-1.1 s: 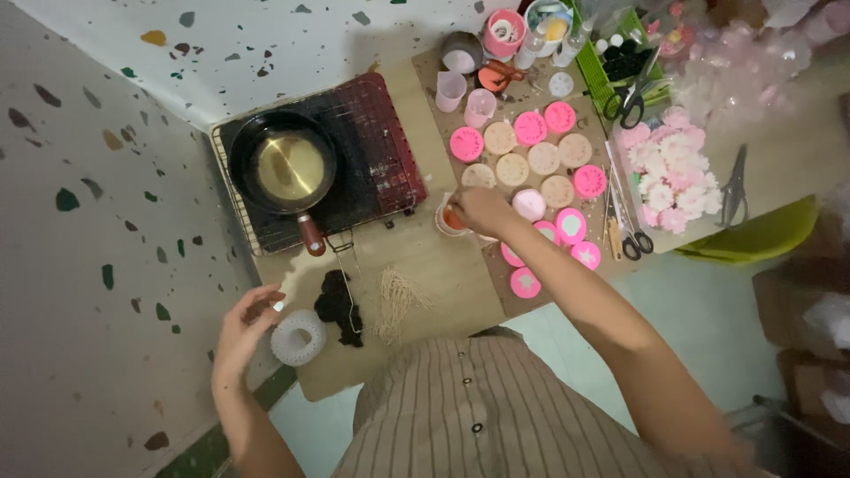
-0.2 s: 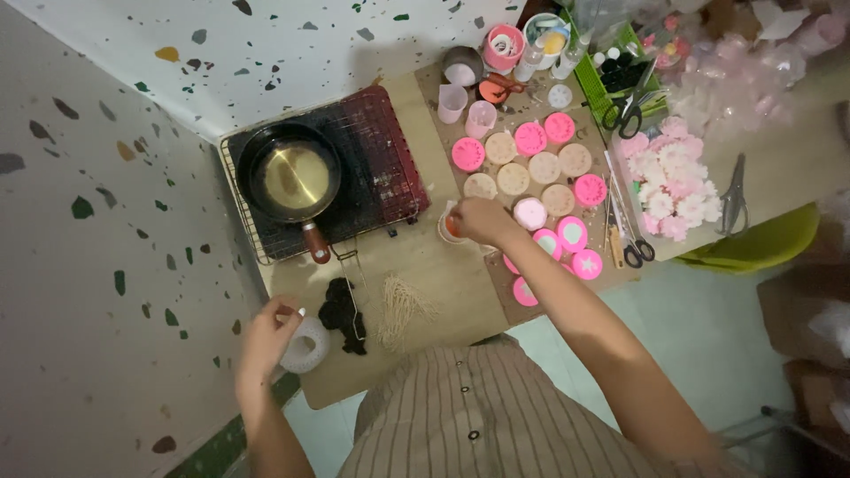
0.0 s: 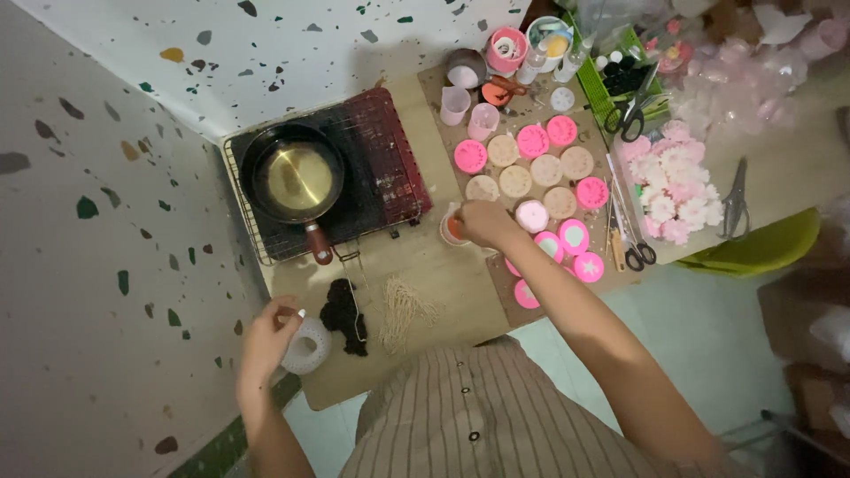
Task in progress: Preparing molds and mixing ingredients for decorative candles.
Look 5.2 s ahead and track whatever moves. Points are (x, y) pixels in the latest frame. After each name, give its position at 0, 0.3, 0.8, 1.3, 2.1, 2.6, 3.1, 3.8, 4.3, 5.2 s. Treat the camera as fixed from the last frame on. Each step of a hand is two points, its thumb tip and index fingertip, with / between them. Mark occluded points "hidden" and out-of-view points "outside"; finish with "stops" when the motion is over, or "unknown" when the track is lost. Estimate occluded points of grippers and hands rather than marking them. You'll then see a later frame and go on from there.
small white bottle cap: (301, 313) (303, 307) (304, 307) (308, 305) (318, 312) (317, 313) (319, 310) (327, 311) stops
left hand: (300, 315)/(295, 300) (300, 311)/(297, 295) (302, 311)/(297, 296) (307, 307)/(302, 293) (314, 316)/(311, 299) (317, 314)/(310, 300) (316, 312)/(311, 298) (323, 313)/(320, 299) stops

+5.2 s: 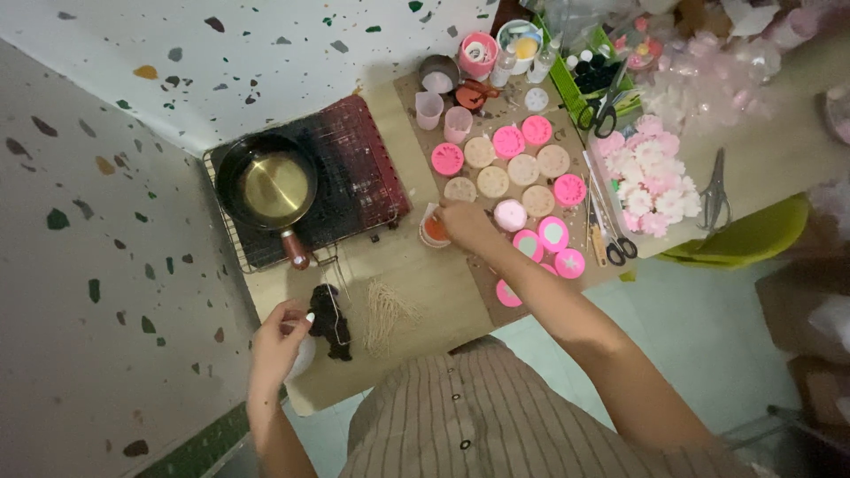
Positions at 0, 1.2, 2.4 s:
small white bottle cap: (309, 317) (343, 337) (366, 298)
left hand: (307, 318)/(304, 305) (339, 340)/(328, 325) (364, 305)/(352, 284)

